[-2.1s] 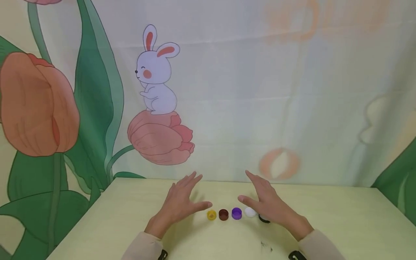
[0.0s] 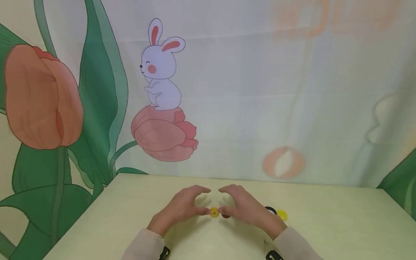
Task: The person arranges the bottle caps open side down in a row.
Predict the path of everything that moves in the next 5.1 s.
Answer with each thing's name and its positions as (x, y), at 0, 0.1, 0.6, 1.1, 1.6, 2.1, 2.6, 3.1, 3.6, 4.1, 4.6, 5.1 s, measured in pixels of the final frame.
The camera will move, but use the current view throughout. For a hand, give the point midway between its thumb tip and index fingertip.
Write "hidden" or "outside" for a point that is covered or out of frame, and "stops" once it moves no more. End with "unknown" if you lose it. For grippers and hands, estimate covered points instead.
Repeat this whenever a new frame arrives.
orange-yellow bottle cap: (214, 212) (214, 212) (214, 212) (214, 212) (214, 212) (214, 210) (215, 210) (215, 205) (215, 201) (213, 200) (214, 194) (214, 193)
left hand: (210, 196) (210, 197) (211, 203) (211, 205) (211, 206) (211, 207) (211, 207) (213, 202) (212, 197) (212, 195) (211, 192) (212, 190)
right hand: (218, 194) (218, 195) (217, 201) (216, 203) (215, 204) (215, 206) (215, 207) (215, 201) (214, 198) (214, 195) (215, 193) (217, 192)

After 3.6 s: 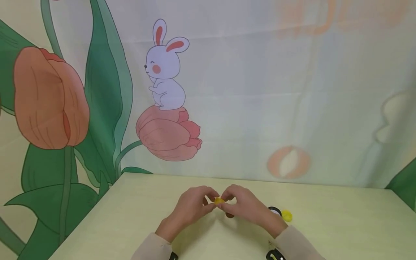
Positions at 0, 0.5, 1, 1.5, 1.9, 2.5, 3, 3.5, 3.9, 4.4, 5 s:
orange-yellow bottle cap: (219, 201) (217, 199) (218, 194) (218, 193) (219, 192) (218, 195) (219, 196) (218, 201) (215, 211) (215, 217) (213, 225)
left hand: (216, 196) (217, 194) (215, 191) (216, 190) (217, 189) (217, 190) (217, 192) (217, 199) (213, 207) (213, 215) (210, 220)
right hand: (218, 198) (218, 195) (219, 193) (221, 192) (222, 191) (220, 191) (218, 192) (218, 198) (216, 207) (216, 213) (216, 220)

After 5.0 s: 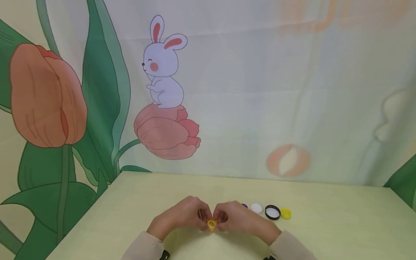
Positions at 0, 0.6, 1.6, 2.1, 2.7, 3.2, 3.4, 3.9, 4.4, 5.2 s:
left hand: (209, 219) (207, 220) (209, 215) (213, 202) (218, 196) (218, 197) (220, 199) (222, 203) stops
right hand: (215, 218) (214, 219) (214, 217) (219, 201) (224, 194) (225, 195) (226, 197) (228, 202) stops

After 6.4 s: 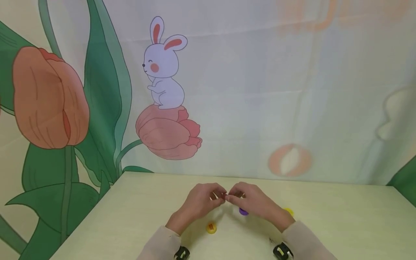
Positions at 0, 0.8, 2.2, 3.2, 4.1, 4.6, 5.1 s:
brown bottle cap: (224, 196) (226, 193) (225, 191) (226, 193) (229, 209) (227, 216) (225, 220)
left hand: (224, 193) (225, 190) (224, 187) (225, 189) (226, 204) (224, 212) (222, 216)
right hand: (225, 192) (226, 191) (224, 187) (225, 190) (228, 204) (227, 211) (225, 215)

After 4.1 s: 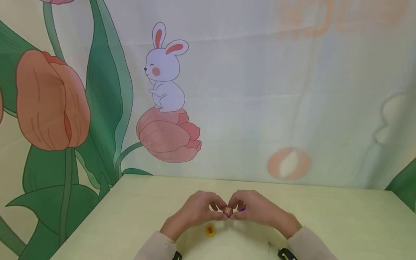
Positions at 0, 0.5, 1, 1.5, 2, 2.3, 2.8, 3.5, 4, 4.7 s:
brown bottle cap: (228, 212) (226, 219) (225, 223) (225, 225) (225, 228) stops
left hand: (226, 207) (224, 215) (221, 219) (222, 220) (221, 222) (221, 223) (222, 223) (223, 217) (227, 204) (236, 204)
right hand: (228, 207) (226, 214) (224, 218) (225, 220) (224, 222) (225, 222) (224, 223) (225, 217) (232, 203) (238, 206)

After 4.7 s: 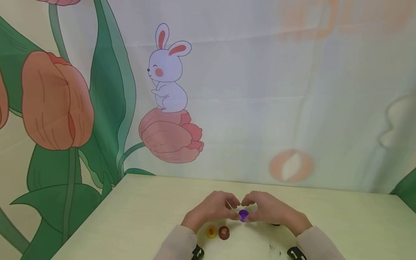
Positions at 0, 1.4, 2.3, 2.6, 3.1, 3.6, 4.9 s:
purple bottle cap: (244, 214) (242, 212) (238, 201) (240, 199) (240, 198) (240, 198) (240, 202)
left hand: (237, 206) (237, 208) (236, 197) (237, 195) (236, 194) (237, 193) (238, 200)
right hand: (240, 207) (239, 207) (239, 196) (239, 196) (239, 195) (239, 193) (238, 199)

